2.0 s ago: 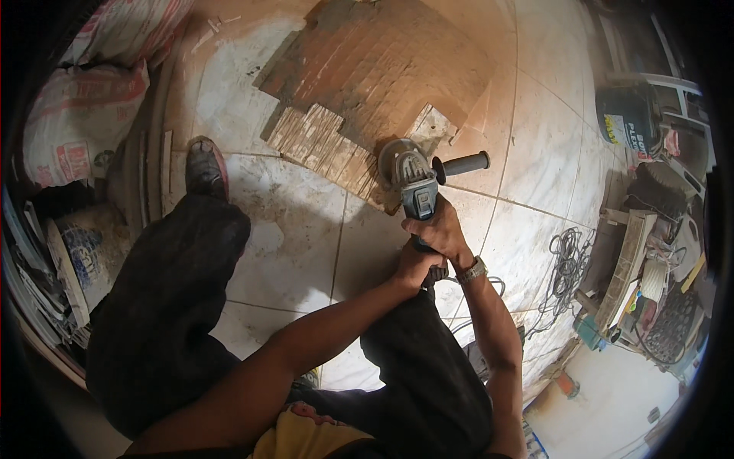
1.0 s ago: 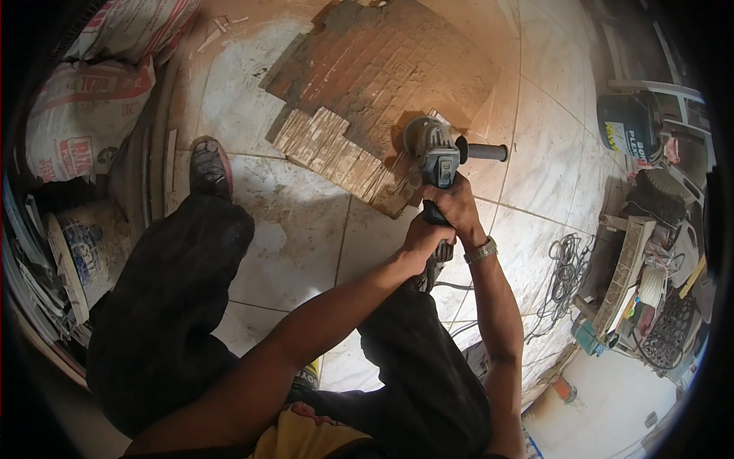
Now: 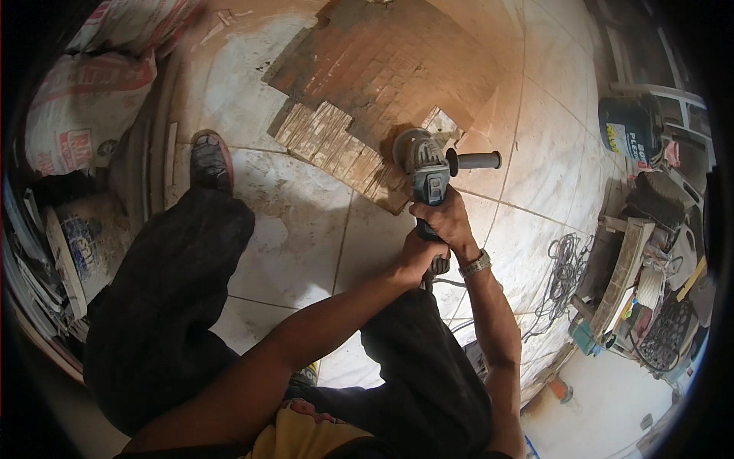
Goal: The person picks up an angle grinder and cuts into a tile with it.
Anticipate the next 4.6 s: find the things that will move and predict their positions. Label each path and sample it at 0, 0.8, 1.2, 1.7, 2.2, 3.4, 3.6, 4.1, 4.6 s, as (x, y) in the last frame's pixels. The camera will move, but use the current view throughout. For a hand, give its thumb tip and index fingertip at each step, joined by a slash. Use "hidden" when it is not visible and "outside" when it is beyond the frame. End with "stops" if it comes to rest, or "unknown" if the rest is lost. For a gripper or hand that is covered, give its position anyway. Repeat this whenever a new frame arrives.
blue-grey angle grinder: (428, 179) (417, 193) (427, 181) (416, 192) (423, 186) (435, 162) (431, 164) (436, 162) (430, 170)
left hand: (447, 251)/(445, 242) (439, 264)/(442, 260) (444, 253)/(446, 246) (437, 265)/(441, 256) (445, 254)/(444, 247) (452, 235)/(448, 231) (446, 237)/(446, 230) (449, 234)/(446, 230) (448, 245)/(448, 239)
right hand: (414, 209)/(421, 193) (406, 226)/(415, 206) (413, 214)/(421, 197) (406, 225)/(415, 204) (411, 218)/(420, 201) (421, 190)/(427, 176) (417, 195)/(423, 181) (422, 190)/(427, 180) (417, 201)/(425, 187)

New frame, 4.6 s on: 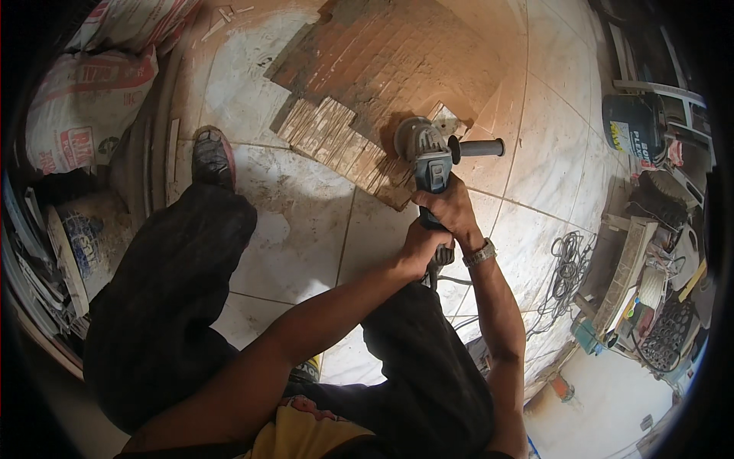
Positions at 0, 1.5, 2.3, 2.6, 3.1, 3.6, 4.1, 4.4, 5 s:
blue-grey angle grinder: (431, 165) (431, 169) (428, 170) (436, 158) (435, 152) (436, 149) (431, 157) (426, 166) (441, 194)
left hand: (450, 241)/(450, 235) (451, 243)/(452, 238) (450, 241)/(451, 237) (455, 231)/(454, 227) (452, 226)/(452, 220) (455, 225)/(454, 220) (453, 232)/(453, 225) (449, 240)/(450, 234) (448, 269)/(448, 254)
right hand: (418, 196)/(426, 182) (418, 200)/(426, 184) (416, 201)/(425, 185) (422, 189)/(430, 174) (422, 182)/(430, 167) (422, 181)/(432, 167) (417, 191)/(427, 175) (415, 199)/(424, 182) (423, 224)/(431, 207)

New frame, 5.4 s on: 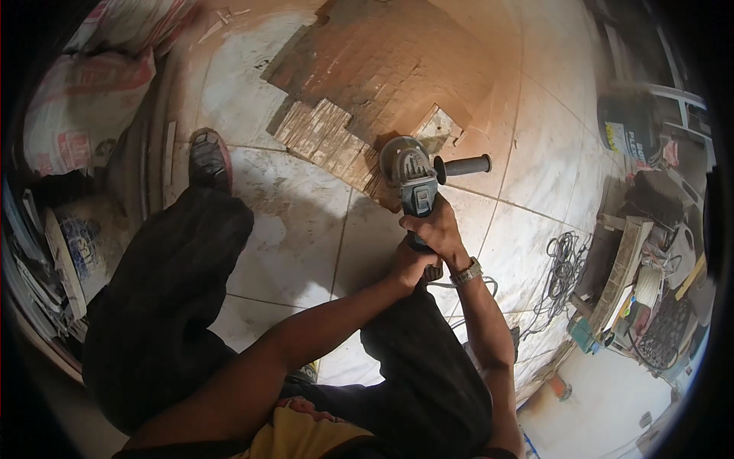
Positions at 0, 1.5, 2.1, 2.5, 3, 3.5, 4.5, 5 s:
blue-grey angle grinder: (416, 189) (412, 186) (411, 184) (416, 175) (421, 175) (415, 177) (419, 172) (412, 180)
right hand: (406, 223)/(414, 200) (403, 219)/(410, 200) (402, 216)/(410, 198) (404, 209)/(414, 188) (409, 207)/(419, 187) (404, 210)/(416, 190) (406, 204)/(419, 186) (403, 211)/(416, 191)

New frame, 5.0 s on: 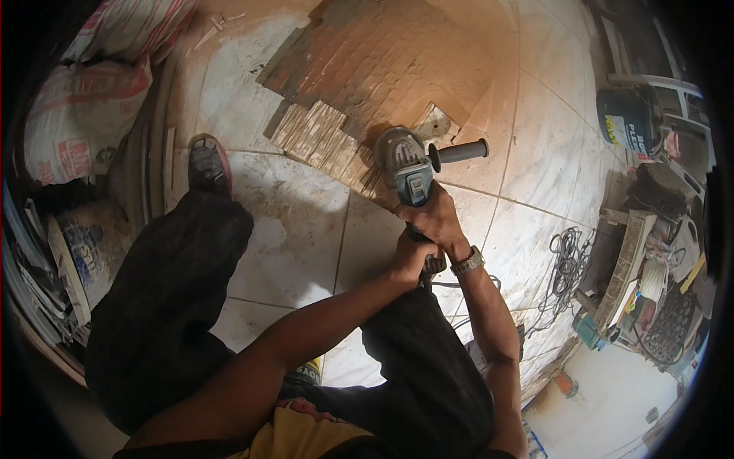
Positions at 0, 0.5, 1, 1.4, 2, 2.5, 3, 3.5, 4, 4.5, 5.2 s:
blue-grey angle grinder: (411, 179) (418, 165) (428, 150) (410, 176) (434, 140) (436, 158) (429, 154) (426, 156) (420, 163) (411, 175) (427, 163)
left hand: (436, 250)/(437, 243) (442, 237)/(444, 231) (449, 221)/(449, 218) (438, 243)/(441, 235) (455, 212)/(455, 207) (455, 236)/(454, 228) (449, 228)/(450, 221) (448, 229)/(449, 222) (447, 236)/(449, 231) (442, 242)/(445, 237) (447, 235)/(448, 230)
right hand: (402, 211)/(416, 190) (409, 198)/(421, 179) (416, 178)/(428, 167) (400, 207)/(413, 189) (423, 168)/(432, 159) (424, 191)/(430, 177) (418, 189)/(428, 176) (415, 189)/(427, 174) (413, 197)/(425, 178) (407, 207)/(417, 185) (414, 194)/(427, 178)

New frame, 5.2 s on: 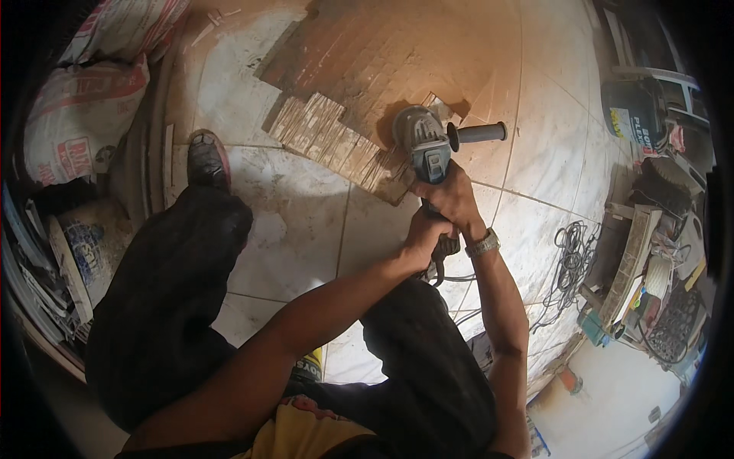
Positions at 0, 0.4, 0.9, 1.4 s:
blue-grey angle grinder: (429, 155) (430, 160) (445, 161) (439, 152)

